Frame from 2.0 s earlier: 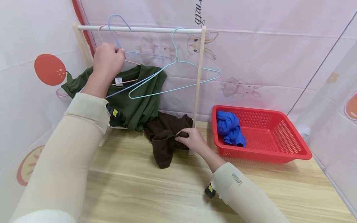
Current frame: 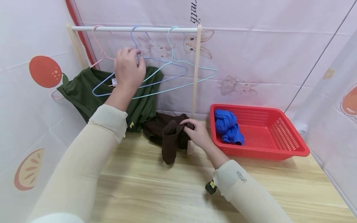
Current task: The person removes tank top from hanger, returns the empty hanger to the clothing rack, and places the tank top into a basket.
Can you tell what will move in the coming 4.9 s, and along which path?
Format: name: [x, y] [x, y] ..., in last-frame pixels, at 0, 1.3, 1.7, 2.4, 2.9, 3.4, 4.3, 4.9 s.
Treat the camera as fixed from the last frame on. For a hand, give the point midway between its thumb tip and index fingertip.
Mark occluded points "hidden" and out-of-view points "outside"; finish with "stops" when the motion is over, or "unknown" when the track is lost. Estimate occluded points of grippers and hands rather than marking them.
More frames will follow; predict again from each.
brown tank top: [169, 133] [174, 128] [172, 128] [173, 129] [172, 129] [169, 130] [175, 130] [177, 131]
left hand: [140, 55] [178, 124] [185, 130] [176, 126] [175, 126] [181, 130] [182, 130] [174, 127]
right hand: [180, 125] [180, 121] [181, 129] [187, 133] [180, 129] [178, 131] [185, 129] [184, 130]

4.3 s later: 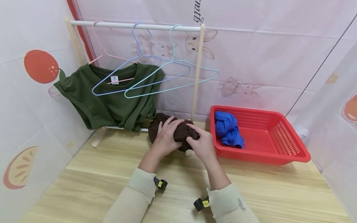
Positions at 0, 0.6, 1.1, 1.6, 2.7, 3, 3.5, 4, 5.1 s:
brown tank top: [175, 131] [176, 132] [176, 129] [175, 129] [180, 130] [183, 127] [188, 126] [187, 127] [194, 129]
left hand: [181, 131] [173, 128] [165, 119] [170, 119] [176, 116] [176, 117] [171, 121] [182, 117] [191, 122]
right hand: [185, 130] [184, 131] [183, 130] [178, 131] [176, 130] [183, 121] [192, 116] [187, 117] [197, 117]

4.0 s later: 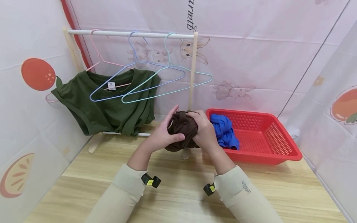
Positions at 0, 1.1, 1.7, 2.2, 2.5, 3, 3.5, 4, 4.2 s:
brown tank top: [183, 129] [190, 131] [197, 119] [214, 114] [221, 112] [234, 113] [246, 118] [243, 128] [240, 128]
left hand: [178, 119] [187, 124] [194, 115] [209, 116] [217, 116] [227, 117] [232, 129] [232, 135] [231, 136]
right hand: [183, 119] [192, 120] [202, 115] [213, 109] [222, 106] [235, 105] [247, 110] [243, 118] [239, 120]

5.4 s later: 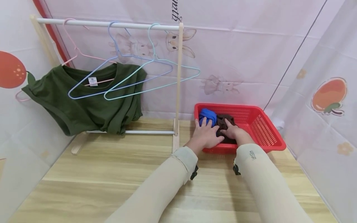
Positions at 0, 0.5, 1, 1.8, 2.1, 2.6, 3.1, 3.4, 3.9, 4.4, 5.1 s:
right hand: [221, 124] [221, 124] [221, 123] [213, 113] [195, 105] [176, 89] [173, 88] stops

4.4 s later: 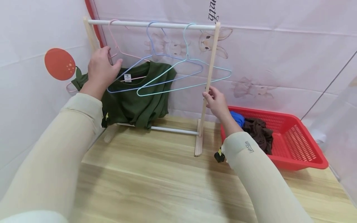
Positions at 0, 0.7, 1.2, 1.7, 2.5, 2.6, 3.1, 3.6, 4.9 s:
green tank top: [128, 96] [131, 96] [131, 96] [131, 94] [127, 103] [127, 104] [125, 110] [123, 116] [126, 126]
pink wire hanger: [121, 66] [121, 66] [122, 67] [120, 63] [114, 74] [114, 76] [110, 86] [110, 95] [122, 111]
left hand: [114, 53] [117, 54] [117, 53] [113, 48] [107, 62] [107, 64] [104, 75] [102, 86] [118, 103]
right hand: [201, 90] [201, 90] [202, 90] [201, 90] [201, 90] [201, 90] [202, 90] [202, 90] [203, 98]

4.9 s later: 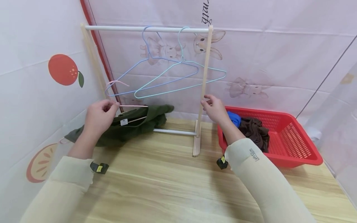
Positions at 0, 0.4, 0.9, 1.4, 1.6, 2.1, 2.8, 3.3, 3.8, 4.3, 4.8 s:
green tank top: [124, 127] [133, 129] [146, 126] [159, 129] [164, 130] [172, 132] [174, 131] [176, 127] [176, 126] stops
pink wire hanger: [120, 113] [130, 114] [142, 112] [157, 112] [163, 113] [171, 115] [171, 116] [168, 111] [167, 110] [166, 109] [164, 109]
left hand: [116, 105] [126, 104] [138, 103] [154, 104] [160, 104] [168, 107] [168, 108] [164, 104] [162, 104] [161, 103] [158, 103]
right hand: [199, 98] [199, 99] [188, 106] [188, 112] [192, 113] [200, 114] [206, 116] [211, 112] [213, 111] [218, 109] [221, 108]

